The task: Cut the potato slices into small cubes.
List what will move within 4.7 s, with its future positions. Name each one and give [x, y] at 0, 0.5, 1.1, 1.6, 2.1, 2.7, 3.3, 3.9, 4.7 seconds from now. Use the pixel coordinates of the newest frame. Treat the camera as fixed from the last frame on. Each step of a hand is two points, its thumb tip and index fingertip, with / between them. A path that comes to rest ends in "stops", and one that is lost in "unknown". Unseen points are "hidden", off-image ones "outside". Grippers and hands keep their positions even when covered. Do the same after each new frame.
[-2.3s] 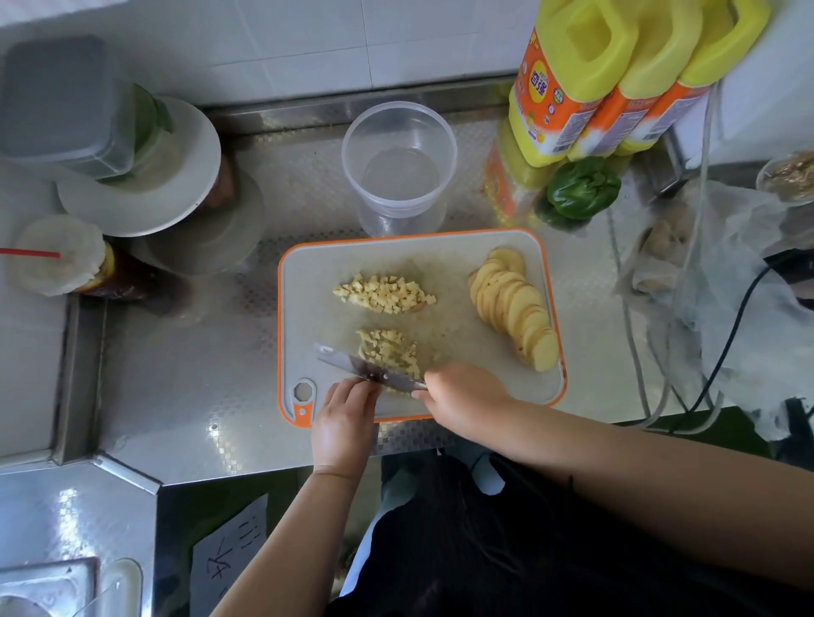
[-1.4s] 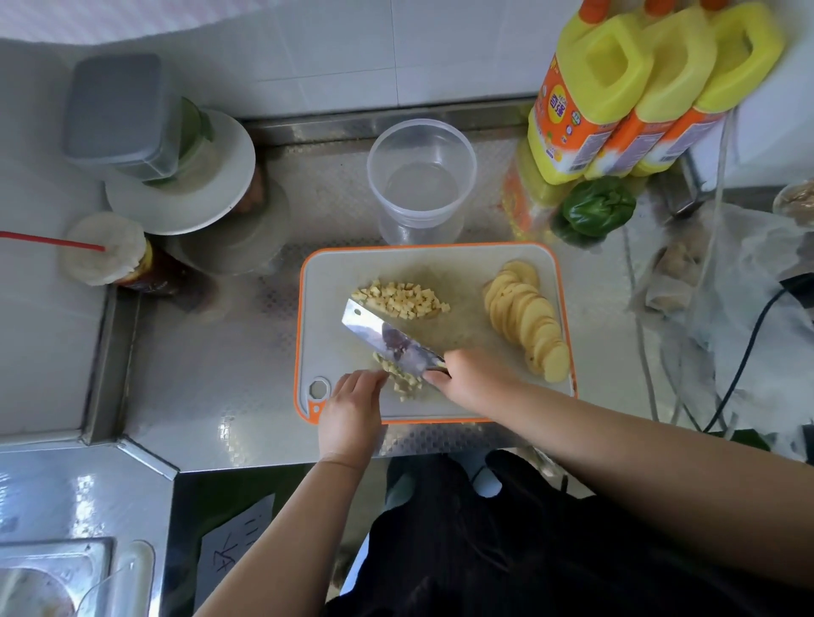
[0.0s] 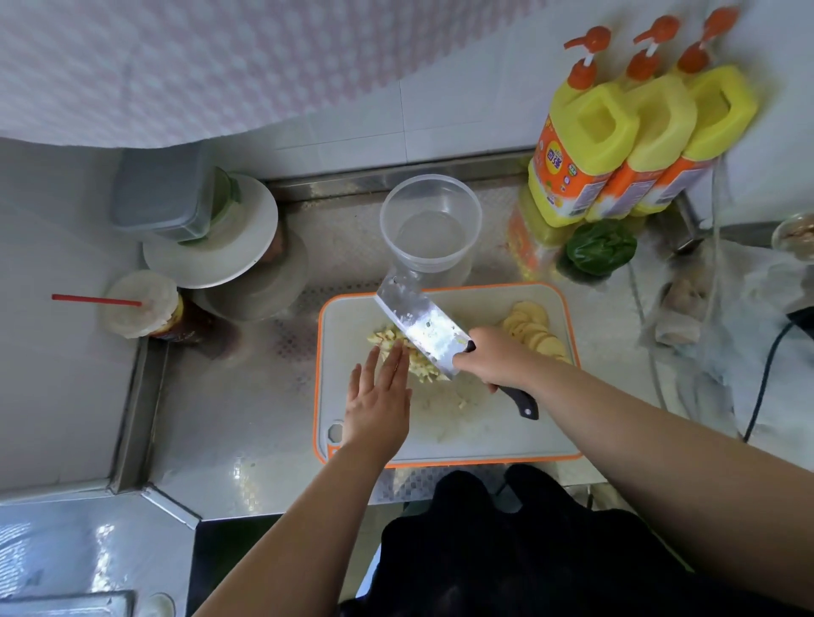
cleaver with black handle: [439, 337] [451, 318] [436, 359] [433, 375] [438, 378] [455, 376] [475, 340] [426, 338] [422, 390]
batch of diced potato: [417, 360] [419, 349] [416, 340] [425, 344] [427, 337] [410, 337] [425, 367] [425, 367] [418, 349]
left hand: [404, 385]/[395, 344] [401, 391]/[409, 352] [377, 325]/[377, 329] [402, 337]/[409, 341] [420, 341]/[424, 355] [445, 368]/[458, 333] [379, 324]/[374, 307] [364, 330]/[380, 342] [288, 344]/[312, 353]
right hand: [461, 359]/[475, 358] [469, 345]/[484, 350] [449, 366]/[463, 347] [446, 375]/[456, 351] [448, 377]/[460, 352] [460, 374]/[470, 346] [499, 356]/[510, 336] [458, 373]/[462, 365] [469, 385]/[486, 390]

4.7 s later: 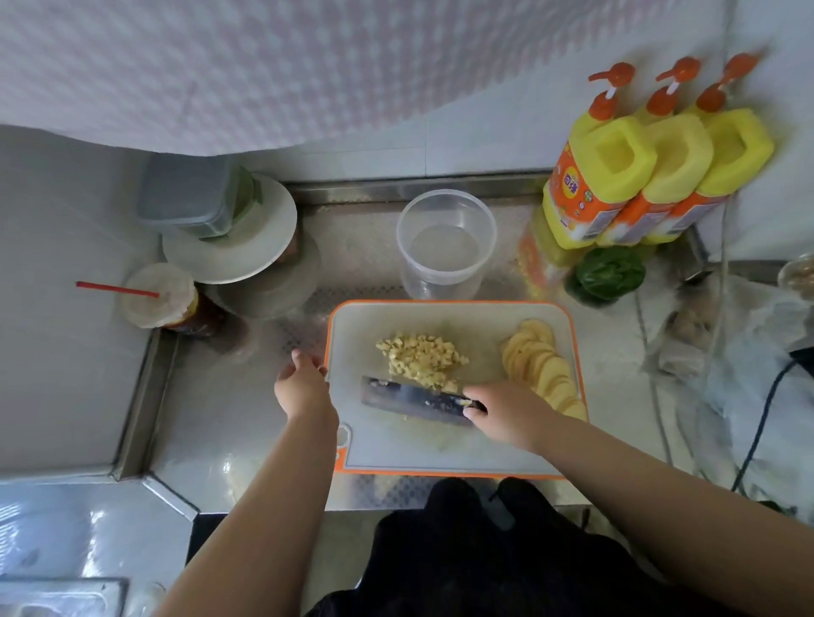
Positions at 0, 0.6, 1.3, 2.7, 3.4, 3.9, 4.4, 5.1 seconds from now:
cleaver with black handle: [426, 403] [423, 361] [437, 340] [646, 343] [611, 341] [614, 348] [558, 339] [510, 341]
small stack of potato slices: [571, 411] [571, 411] hidden [577, 413] [574, 405] [575, 420] [436, 409] [429, 414]
left hand: [297, 350]/[320, 360] [305, 360]/[331, 363] [410, 374]/[405, 352] [549, 458]/[563, 420] [529, 438]/[558, 422] [550, 440]/[565, 439] [426, 399]/[435, 381] [423, 424]/[438, 389]
right hand: [472, 401]/[489, 407] [454, 366]/[457, 364] [463, 360]/[476, 362] [654, 386]/[677, 405] [621, 382]/[647, 402] [622, 390]/[649, 411] [573, 382]/[589, 397] [528, 382]/[553, 398]

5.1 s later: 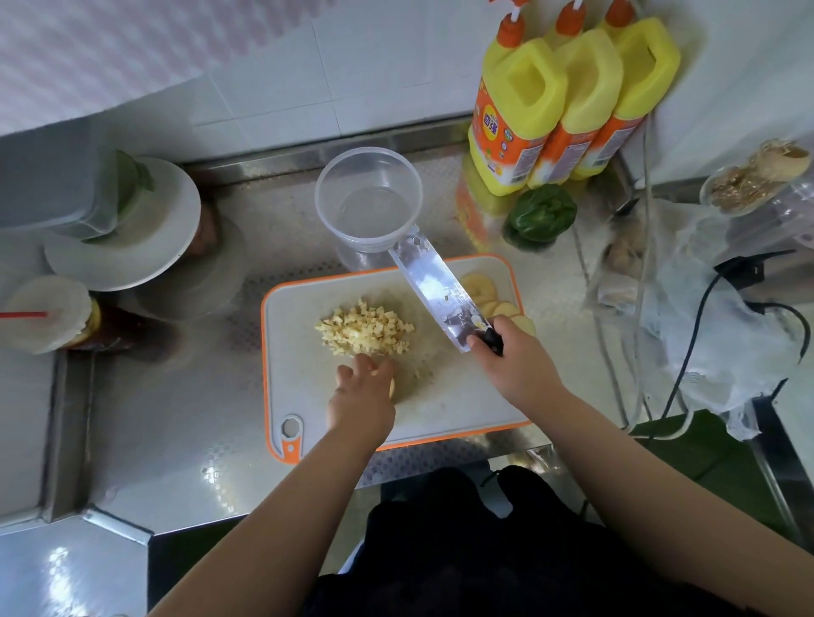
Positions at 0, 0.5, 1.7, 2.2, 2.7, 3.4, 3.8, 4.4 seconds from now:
cleaver with black handle: [448, 299] [435, 301] [366, 376] [363, 368] [384, 379] [380, 381] [367, 380] [369, 379]
small stack of potato slices: [379, 387] [375, 385] [364, 393] [364, 392] [359, 390] stops
left hand: [376, 397]/[388, 359] [371, 392]/[387, 367] [367, 390]/[365, 399] [370, 388]/[366, 389] [381, 322]/[366, 350] [340, 349]/[337, 353] [364, 398]/[359, 399] [361, 397]/[358, 392]
right hand: [472, 338]/[496, 351] [462, 337]/[487, 351] [411, 399]/[422, 396] [406, 384]/[413, 380] [401, 378]/[420, 383] [408, 383]/[421, 389] [419, 393]/[417, 388] [409, 384]/[417, 384]

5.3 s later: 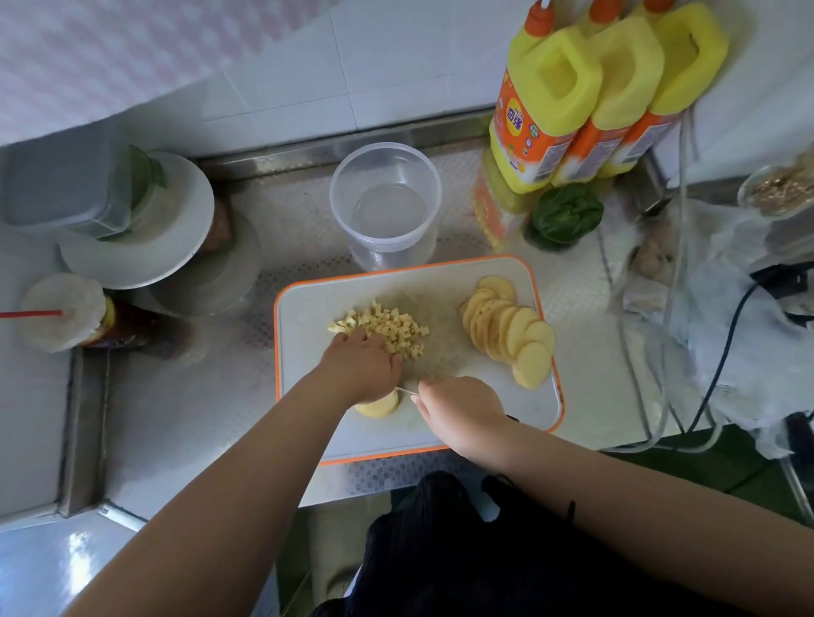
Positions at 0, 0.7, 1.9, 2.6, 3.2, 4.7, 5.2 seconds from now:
cleaver with black handle: [403, 389] [377, 387] [402, 393] [383, 393] [377, 393] [401, 400] [373, 392]
left hand: [395, 348]/[379, 353] [367, 401]/[369, 404] [399, 352]/[383, 363] [363, 408]/[359, 404] [373, 405]/[371, 407] [417, 346]/[396, 345] [371, 408]/[367, 409]
right hand: [420, 387]/[434, 394] [422, 398]/[426, 396] [428, 396]/[430, 394] [425, 405]/[433, 412] [428, 411]/[426, 409] [412, 401]/[432, 412] [408, 403]/[424, 408]

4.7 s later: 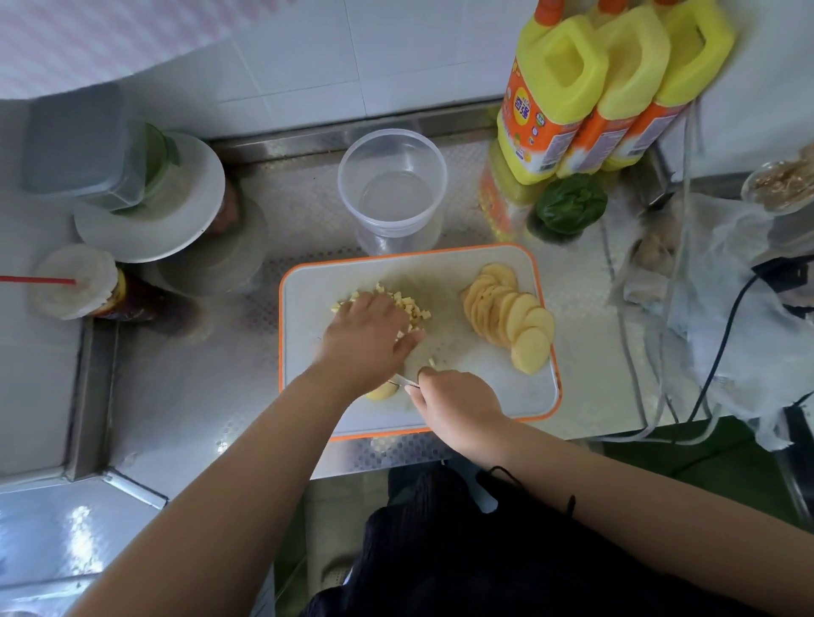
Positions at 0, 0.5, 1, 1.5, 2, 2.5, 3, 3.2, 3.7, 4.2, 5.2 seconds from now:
cleaver with black handle: [401, 378] [374, 370] [376, 374] [394, 385] [399, 386] [375, 377] [376, 383] [376, 384] [393, 393] [395, 395] [366, 373]
small stack of potato slices: [380, 388] [376, 374] [375, 372] [382, 381] [382, 381] [375, 372] [375, 374] [375, 375] [385, 384] [382, 380] [376, 373]
left hand: [419, 324]/[398, 326] [372, 387]/[367, 389] [371, 386]/[370, 386] [378, 345]/[372, 344] [413, 343]/[403, 343] [371, 396]/[368, 394] [365, 394]/[366, 393] [365, 398]/[368, 395] [393, 341]/[383, 351] [408, 357]/[369, 385] [366, 398]/[362, 398]
right hand: [412, 380]/[432, 391] [408, 382]/[423, 388] [415, 388]/[424, 392] [414, 390]/[423, 394] [408, 386]/[424, 392] [408, 392]/[424, 401] [417, 399]/[422, 402] [419, 402]/[421, 410] [420, 399]/[420, 402] [426, 407]/[419, 407] [399, 390]/[417, 401]

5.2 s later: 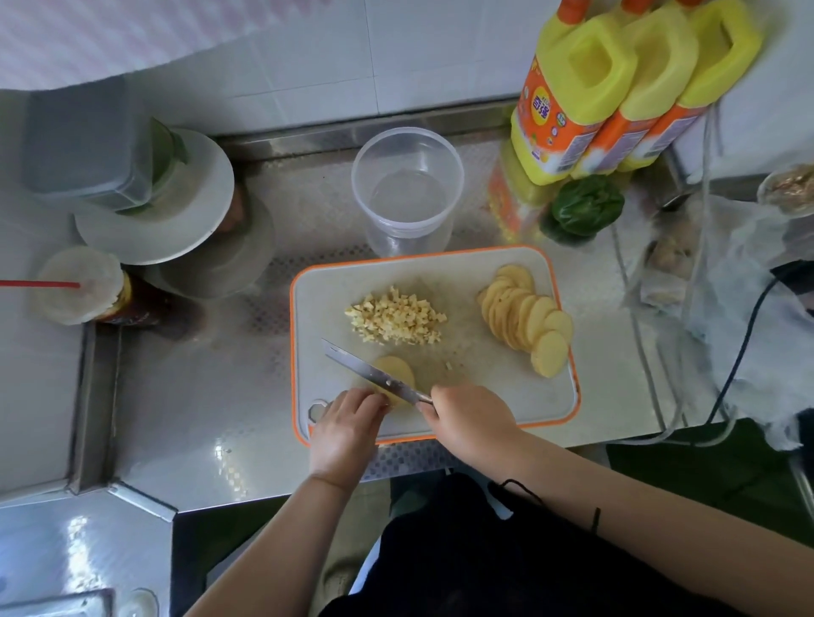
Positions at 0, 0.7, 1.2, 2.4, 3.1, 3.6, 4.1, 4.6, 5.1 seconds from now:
cleaver with black handle: [385, 379] [388, 389] [390, 391] [443, 336] [432, 353] [432, 366] [420, 377] [420, 362] [418, 377]
left hand: [383, 404]/[379, 404] [385, 397]/[382, 400] [380, 404]/[382, 399] [392, 402]/[399, 357] [424, 390]/[387, 367] [421, 388]/[406, 379] [413, 386]/[407, 388] stops
right hand: [420, 397]/[438, 408] [425, 400]/[443, 407] [424, 400]/[442, 411] [469, 366]/[499, 384] [464, 373]/[488, 384] [463, 389]/[481, 396] [461, 415]/[480, 420] [448, 383]/[469, 393] [448, 389]/[464, 393]

